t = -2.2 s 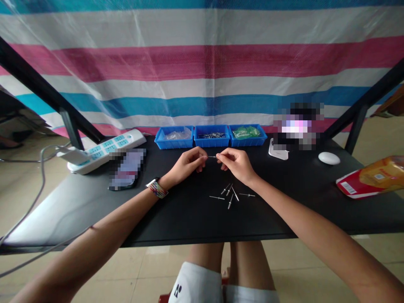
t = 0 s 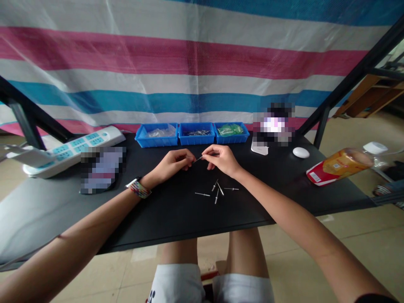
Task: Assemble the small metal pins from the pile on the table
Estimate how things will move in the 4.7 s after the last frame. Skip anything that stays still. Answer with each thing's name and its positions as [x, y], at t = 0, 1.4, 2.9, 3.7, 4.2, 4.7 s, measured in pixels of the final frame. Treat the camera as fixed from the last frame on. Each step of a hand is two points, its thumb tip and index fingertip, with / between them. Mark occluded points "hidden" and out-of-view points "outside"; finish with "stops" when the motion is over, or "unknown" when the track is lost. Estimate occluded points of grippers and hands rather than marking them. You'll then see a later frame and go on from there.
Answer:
small metal pin: [203, 194] [203, 194] [195, 175] [197, 158] stops
right hand: [200, 157]/[203, 156] [201, 159]/[204, 157] [199, 179]/[201, 178] [198, 161]/[202, 159] [201, 155]/[204, 159] [201, 159]/[205, 158]

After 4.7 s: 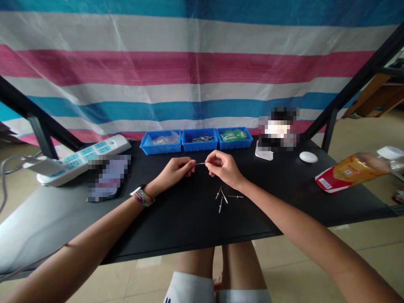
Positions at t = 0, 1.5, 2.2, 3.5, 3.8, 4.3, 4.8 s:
small metal pin: [218, 193] hidden [203, 166] [200, 164] [200, 164] [206, 150] [201, 170]
right hand: [205, 165]/[208, 164] [215, 191]/[212, 192] [205, 163]/[207, 162] [204, 163]/[206, 164] [203, 165]/[208, 164] [215, 145]/[211, 139] [206, 166]/[198, 166]

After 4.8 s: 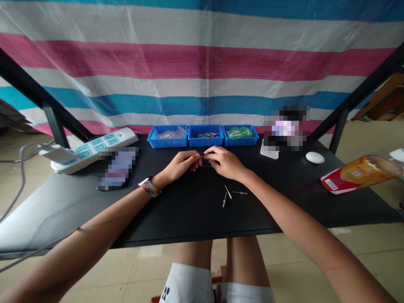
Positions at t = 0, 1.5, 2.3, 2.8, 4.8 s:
small metal pin: [206, 166] [205, 158] [205, 157] [205, 158] hidden
right hand: [211, 161]/[203, 161] [208, 159]/[211, 160] [208, 157]/[211, 160] [207, 160]/[211, 159] [247, 194]/[245, 197]

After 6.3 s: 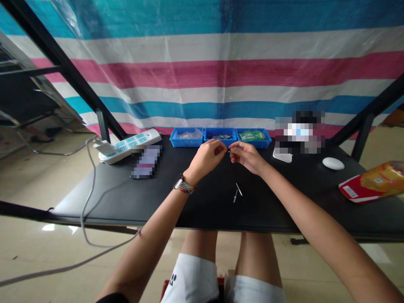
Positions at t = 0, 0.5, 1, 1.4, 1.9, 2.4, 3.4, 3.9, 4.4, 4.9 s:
small metal pin: [239, 189] [239, 189] [239, 189] [239, 189] [239, 189] [239, 189] [239, 189] [238, 185] [226, 151] [226, 153]
left hand: [224, 151]/[226, 152] [227, 148]/[223, 157] stops
right hand: [231, 149]/[230, 148] [231, 151]/[234, 150] [231, 147]/[233, 152] [228, 154]/[232, 152] [230, 151]/[233, 153] [230, 150]/[233, 152] [236, 167]/[239, 168] [248, 189]/[248, 191] [228, 155]/[230, 155] [228, 153]/[230, 153]

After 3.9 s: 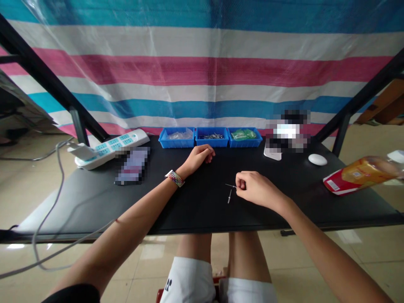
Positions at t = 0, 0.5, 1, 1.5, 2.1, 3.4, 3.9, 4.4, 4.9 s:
small metal pin: [232, 186] [219, 152] [219, 153] [220, 151] [220, 151] [220, 149] [219, 150] [220, 136] hidden
small metal pin: [230, 196] [230, 196] [230, 196] [230, 196] [230, 196] [230, 196] [230, 196] [230, 196] [224, 175]
right hand: [242, 189]/[242, 191] [221, 156]/[223, 155] [221, 154]/[223, 153] [223, 148]/[225, 154] [224, 151]/[225, 151] [224, 148]/[225, 151] [223, 153]/[225, 153] [224, 137]/[222, 135] [224, 199]/[225, 198]

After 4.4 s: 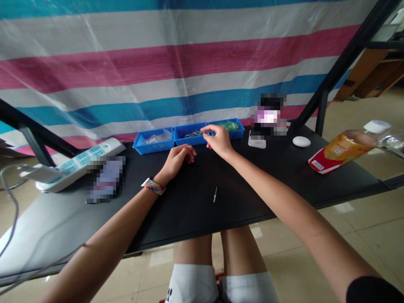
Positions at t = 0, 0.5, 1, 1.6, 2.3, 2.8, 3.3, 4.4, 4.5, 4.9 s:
small metal pin: [215, 194] [207, 173] [199, 154] [200, 148] [199, 148] [200, 146] hidden hidden hidden hidden
blue plastic bin of clear parts: [154, 141] [154, 141] [154, 141] [154, 141] [154, 141] [154, 141] [154, 141] [160, 157] [160, 159] [197, 171]
left hand: [193, 146]/[195, 155] [194, 147]/[195, 156] [196, 150]/[196, 154] [197, 147]/[196, 157] [198, 150]/[193, 153] [197, 147]/[195, 156] [185, 142]/[188, 151] unknown
right hand: [202, 134]/[200, 131] [209, 199]/[210, 198] [203, 159]/[204, 158] [202, 149]/[206, 148] [203, 145]/[206, 149] [203, 148]/[207, 147] [204, 139]/[207, 140] [201, 171]/[197, 168] [200, 175]/[199, 166] [215, 160]/[212, 158]

